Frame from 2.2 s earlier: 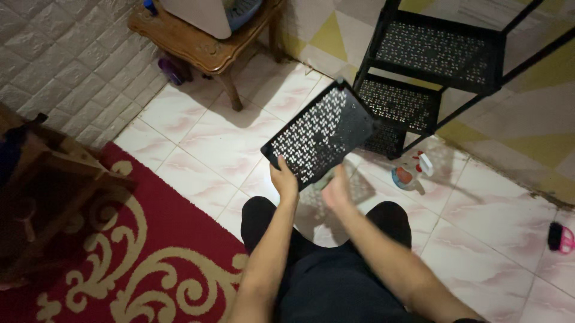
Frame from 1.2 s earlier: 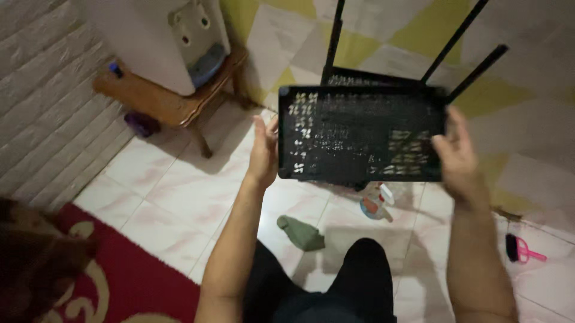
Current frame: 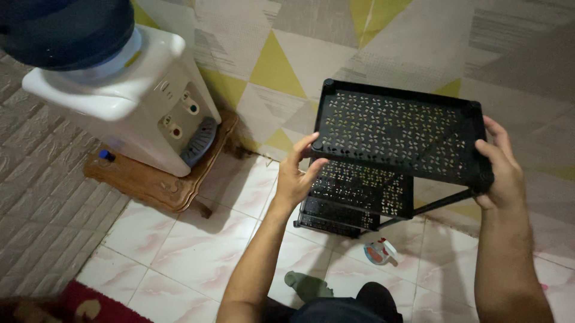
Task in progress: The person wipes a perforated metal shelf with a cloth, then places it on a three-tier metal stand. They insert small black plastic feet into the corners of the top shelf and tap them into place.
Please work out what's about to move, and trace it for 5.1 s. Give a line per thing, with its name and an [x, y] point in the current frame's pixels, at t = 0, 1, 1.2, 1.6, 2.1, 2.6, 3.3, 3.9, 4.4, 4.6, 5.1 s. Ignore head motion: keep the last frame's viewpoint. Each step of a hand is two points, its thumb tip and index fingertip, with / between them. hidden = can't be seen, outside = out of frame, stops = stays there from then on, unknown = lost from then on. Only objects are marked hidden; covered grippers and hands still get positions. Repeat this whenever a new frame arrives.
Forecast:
black perforated shelf tray: [401, 134] [407, 131] [405, 136] [393, 130] [387, 132] [384, 138] [395, 132] [396, 135] [385, 136] [385, 136] [394, 139]
black three-tier stand: [352, 193] [357, 192] [360, 192] [350, 189] [362, 201] stops
left hand: [327, 162]/[314, 134] [481, 193]/[500, 164] [469, 198]/[491, 176] [447, 197]/[471, 171] [448, 201]/[437, 186] [459, 193]/[459, 194] [356, 184]/[356, 185] [305, 142]/[310, 128] [288, 170]/[283, 153] [371, 201]/[372, 194] [445, 182]/[447, 175]
right hand: [481, 145]/[479, 121] [475, 196]/[470, 180] [468, 200]/[464, 184] [446, 197]/[440, 184] [502, 184]/[450, 173] [469, 191]/[443, 185] [503, 208]/[502, 202] [335, 153]/[320, 143] [362, 204]/[354, 199] [441, 210]/[431, 216] [480, 183]/[454, 159]

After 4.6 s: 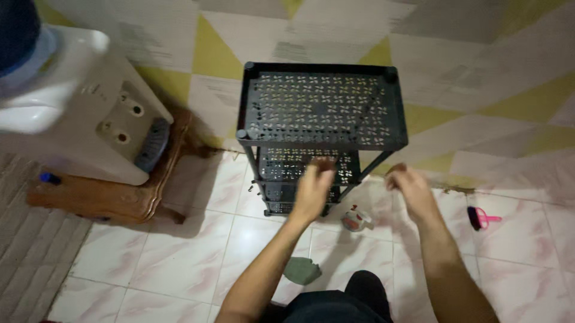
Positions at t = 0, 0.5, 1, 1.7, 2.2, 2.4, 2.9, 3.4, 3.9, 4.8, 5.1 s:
black perforated shelf tray: [321, 107] [333, 108] [327, 106] stops
left hand: [327, 172]/[328, 165] [391, 142]/[392, 135] [390, 145]/[393, 137] [371, 141]/[381, 150] [374, 143]/[382, 156] [375, 142]/[385, 149] [377, 145]/[387, 148] [373, 146]/[381, 148] [390, 148]/[391, 139] [385, 150]/[384, 140] [374, 146]/[383, 146]
right hand: [392, 169]/[385, 176] [417, 138]/[395, 119] [414, 135]/[411, 101] [500, 119]/[491, 115] [538, 98]/[500, 116] [423, 123]/[431, 135] [445, 127]/[455, 140] [445, 124]/[439, 133] [411, 141]/[410, 110] [428, 132]/[428, 102] [493, 124]/[469, 88]

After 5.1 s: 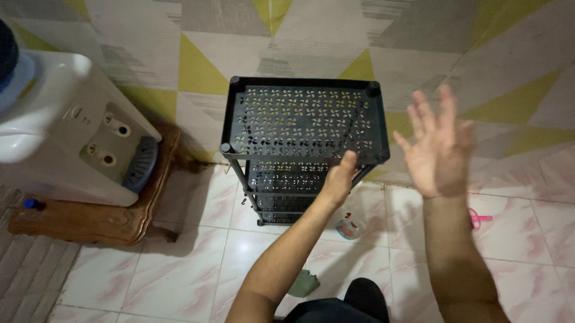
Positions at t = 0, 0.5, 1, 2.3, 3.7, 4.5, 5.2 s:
black perforated shelf tray: [305, 119] [305, 119] [308, 121] [311, 119] [325, 117] [323, 118] [334, 124]
left hand: [356, 154]/[365, 153] [365, 155]/[366, 144] [371, 156]/[374, 147] [357, 151]/[364, 176] [372, 155]/[380, 168] [229, 155]/[256, 139] [265, 158]/[263, 143]
right hand: [463, 131]/[441, 93] [399, 146]/[402, 106] [384, 155]/[393, 116] [402, 130]/[416, 144] [373, 149]/[391, 166] [277, 153]/[262, 148] [283, 157]/[269, 154]

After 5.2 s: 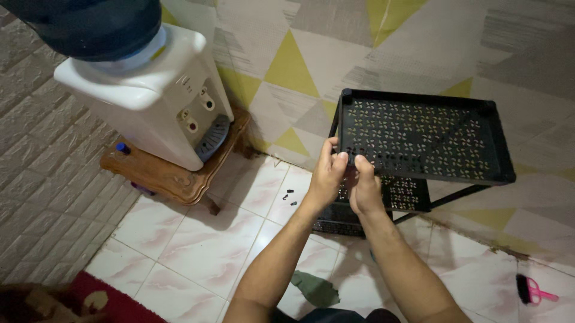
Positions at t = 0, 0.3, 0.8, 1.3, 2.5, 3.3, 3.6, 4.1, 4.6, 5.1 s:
black perforated shelf tray: [422, 136] [421, 131] [425, 131] [429, 129] [431, 130] [429, 131] [432, 134] [430, 135] [428, 129] [431, 127]
left hand: [345, 152]/[344, 139] [328, 144]/[348, 138] [356, 149]/[358, 137] [360, 149]/[363, 136] [406, 124]/[368, 143] [436, 133]/[396, 135] [421, 120]/[379, 128] [408, 138]/[375, 141] [331, 135]/[354, 137] [357, 139]/[359, 127]
right hand: [359, 156]/[345, 151] [391, 144]/[359, 139] [368, 153]/[357, 145] [369, 151]/[355, 145] [395, 181]/[405, 137] [389, 179]/[396, 140] [392, 177]/[400, 139] [395, 177]/[404, 139] [388, 171]/[361, 156] [376, 148]/[358, 139]

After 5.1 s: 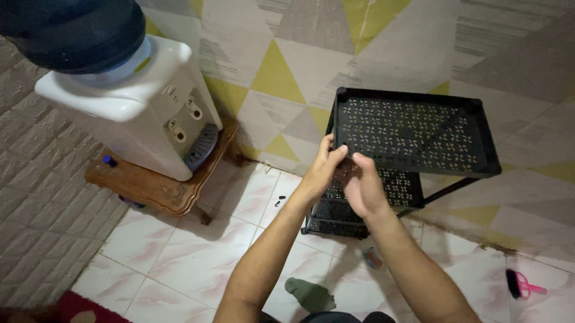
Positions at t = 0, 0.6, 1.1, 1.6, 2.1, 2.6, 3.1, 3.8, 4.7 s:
black perforated shelf tray: [413, 132] [415, 138] [417, 136] [413, 132] [414, 133] [418, 136] [420, 137] [426, 131] [416, 128]
left hand: [343, 145]/[345, 133] [345, 151]/[350, 145] [350, 153]/[353, 143] [315, 83]/[318, 98] [411, 117]/[375, 127] [397, 118]/[368, 128] [392, 107]/[363, 118] [362, 117]/[354, 132] [342, 87]/[344, 98]
right hand: [362, 153]/[344, 145] [360, 160]/[345, 152] [365, 158]/[352, 149] [407, 181]/[413, 143] [405, 182]/[407, 141] [405, 181]/[408, 143] [407, 178]/[409, 142] [442, 174]/[455, 140] [443, 195]/[438, 178]

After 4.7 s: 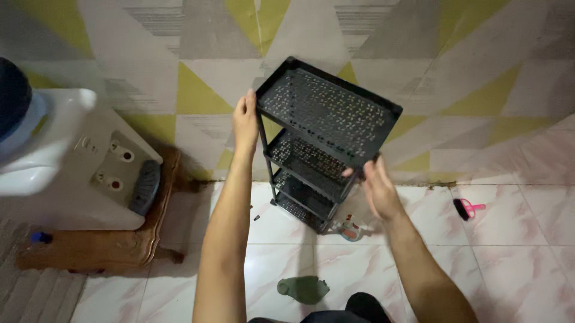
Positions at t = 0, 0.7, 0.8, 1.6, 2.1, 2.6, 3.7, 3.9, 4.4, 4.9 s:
black perforated shelf tray: [327, 111] [308, 120] [301, 121] [308, 123] [310, 117] [309, 122] [305, 127] stops
black three-tier stand: [307, 179] [316, 193] [314, 201] [304, 190] [297, 200] [321, 195] [297, 188] stops
left hand: [250, 93]/[258, 102] [307, 179]/[284, 157] [277, 178]/[263, 160] [297, 196]/[284, 183] [280, 180]/[275, 169] [318, 162]/[313, 140] [355, 141]/[366, 150] [353, 143]/[362, 149] [355, 151]/[361, 158] [366, 156]/[364, 146]
right hand: [368, 165]/[361, 150] [388, 138]/[356, 147] [379, 152]/[350, 157] [331, 177]/[331, 160] [296, 167]/[281, 155] [400, 119]/[380, 119] [381, 166]/[369, 153] [376, 166]/[364, 162] [375, 166]/[366, 156] [386, 146]/[377, 124]

